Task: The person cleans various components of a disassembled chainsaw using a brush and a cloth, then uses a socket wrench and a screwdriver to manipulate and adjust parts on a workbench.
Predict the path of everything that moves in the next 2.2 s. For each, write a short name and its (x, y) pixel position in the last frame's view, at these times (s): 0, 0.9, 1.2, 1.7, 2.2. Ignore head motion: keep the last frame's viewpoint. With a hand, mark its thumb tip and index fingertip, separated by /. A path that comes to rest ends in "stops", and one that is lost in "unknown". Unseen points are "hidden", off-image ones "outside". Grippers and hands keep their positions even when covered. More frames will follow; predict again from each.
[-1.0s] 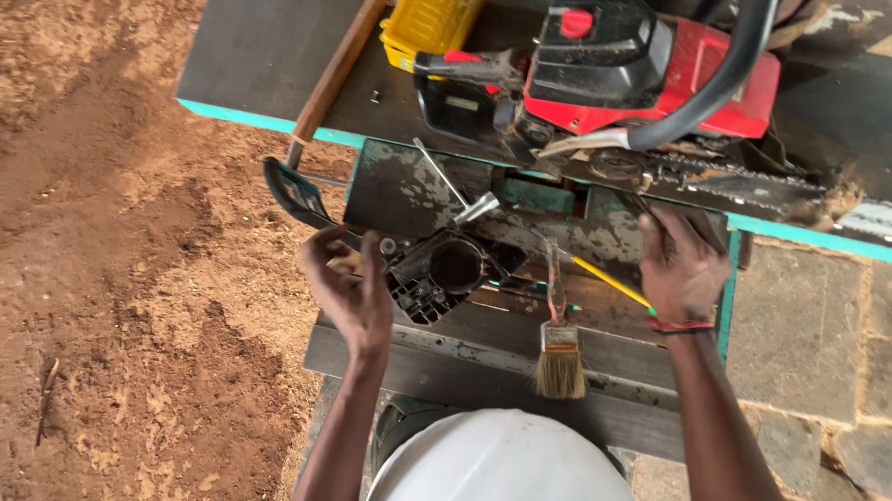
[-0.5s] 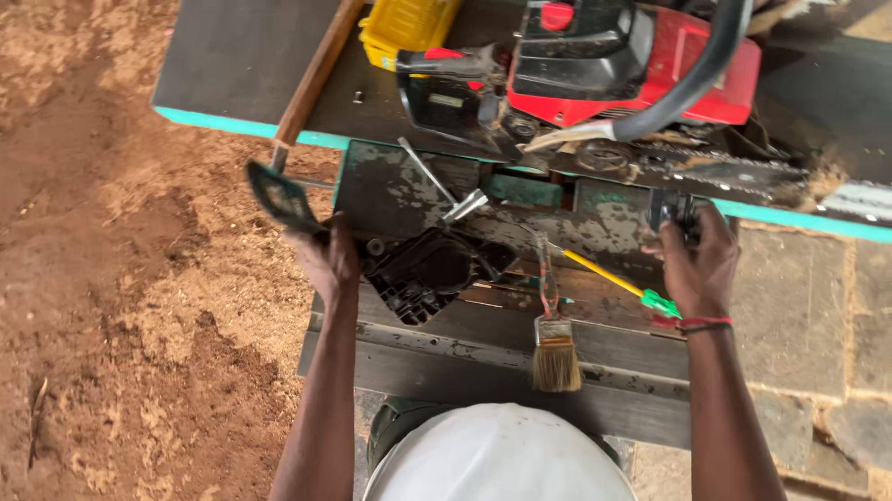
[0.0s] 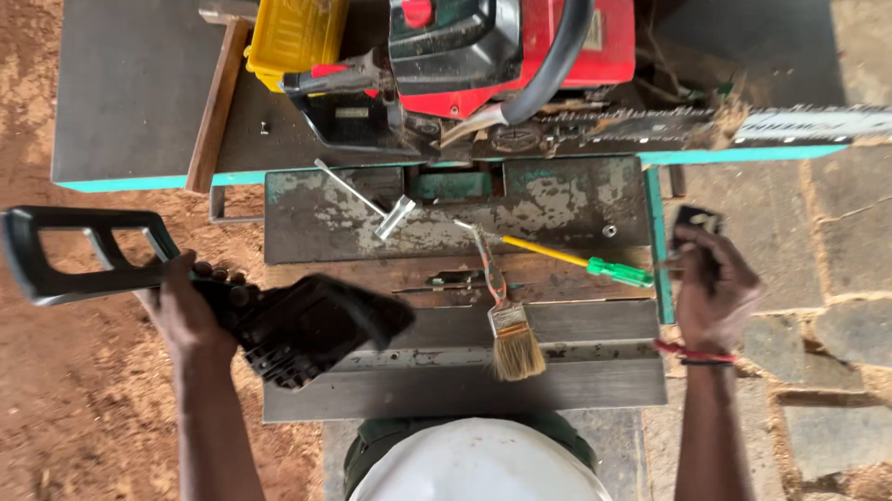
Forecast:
black chainsaw side cover with hand guard: (258, 313) (329, 310) (321, 310) (319, 301) (319, 301)
small black metal plate: (695, 231) (608, 219) (585, 208) (731, 68) outside
brown cloth rag: (718, 16) (718, 16) (718, 16) (718, 16) outside
left hand: (194, 260)/(179, 259) (293, 248)/(269, 242) (281, 251)/(272, 255) (418, 250)/(401, 217) (482, 197)/(490, 160)
right hand: (688, 250)/(686, 226) (589, 219)/(600, 202) (570, 235)/(577, 221) (678, 134)/(710, 87) outside

